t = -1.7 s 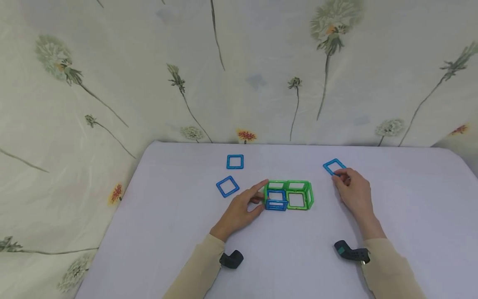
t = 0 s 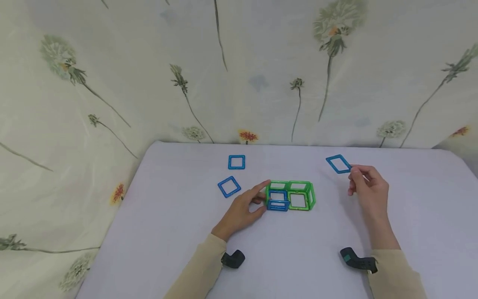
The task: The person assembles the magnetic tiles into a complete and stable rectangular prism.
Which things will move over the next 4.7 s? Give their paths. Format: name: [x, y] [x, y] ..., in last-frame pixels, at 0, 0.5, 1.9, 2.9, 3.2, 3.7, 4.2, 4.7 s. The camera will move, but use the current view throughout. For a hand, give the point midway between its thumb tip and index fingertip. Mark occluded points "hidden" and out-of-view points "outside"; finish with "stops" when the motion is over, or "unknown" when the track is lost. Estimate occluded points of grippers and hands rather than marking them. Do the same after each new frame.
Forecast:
blue square magnetic tile: [339, 164] [336, 163] [323, 174] [312, 192] [309, 196] [306, 200] [304, 204] [303, 205]
right hand: [356, 167] [356, 165] [344, 175] [332, 189] [328, 192] [324, 197] [323, 199] [320, 201]

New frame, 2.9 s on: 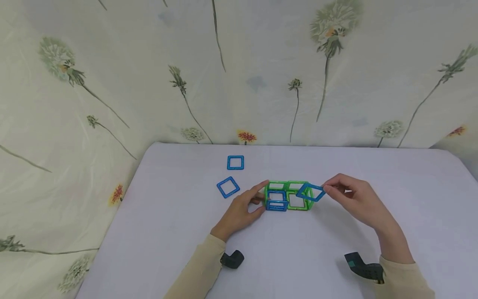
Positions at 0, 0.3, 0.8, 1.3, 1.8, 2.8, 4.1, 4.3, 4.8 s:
blue square magnetic tile: [311, 192] [308, 196] [304, 200] [303, 204] [301, 205] [298, 206] stops
right hand: [330, 189] [326, 192] [323, 196] [321, 199] [319, 201] [316, 202] [296, 202] stops

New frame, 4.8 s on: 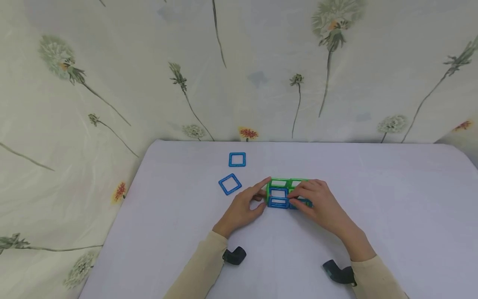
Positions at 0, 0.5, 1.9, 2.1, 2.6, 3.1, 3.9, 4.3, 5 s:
left hand: [276, 191] [276, 191] [276, 187] [276, 186] [274, 186] [266, 183] [245, 184] stops
right hand: [298, 200] [307, 188] [317, 201] stops

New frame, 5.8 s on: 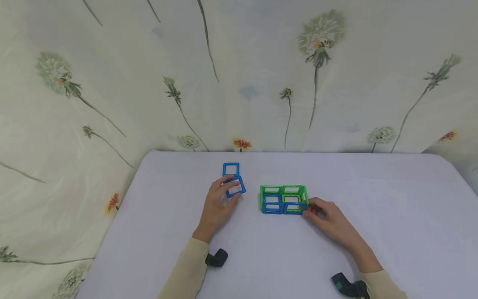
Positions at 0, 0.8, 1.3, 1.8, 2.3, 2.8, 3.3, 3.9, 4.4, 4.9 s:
blue square magnetic tile: [235, 186] [253, 189] [270, 188] [280, 190] [286, 192] [290, 193] [294, 193] stops
left hand: [249, 187] [268, 191] [283, 192] [293, 194] [299, 196] [304, 196] [309, 197] stops

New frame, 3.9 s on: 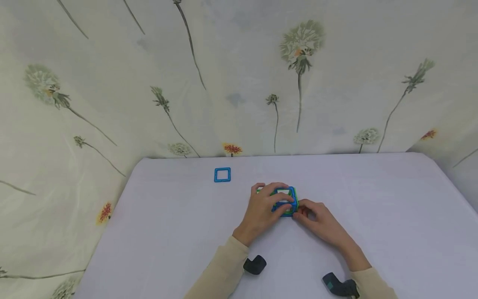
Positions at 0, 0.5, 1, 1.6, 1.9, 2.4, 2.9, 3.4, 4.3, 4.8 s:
left hand: [299, 201] [299, 202] [299, 201] [299, 200] [297, 196] [276, 181] [249, 176] [238, 173] stops

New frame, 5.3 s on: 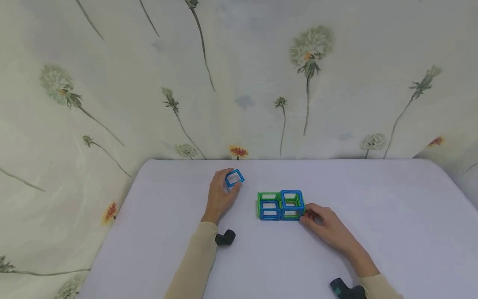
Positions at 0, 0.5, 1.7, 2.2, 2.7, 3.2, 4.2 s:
blue square magnetic tile: [235, 179] [235, 178] [251, 185] [258, 189] [265, 195] [267, 196] [269, 198]
left hand: [246, 175] [247, 175] [263, 184] [270, 189] [277, 195] [281, 197] [282, 200]

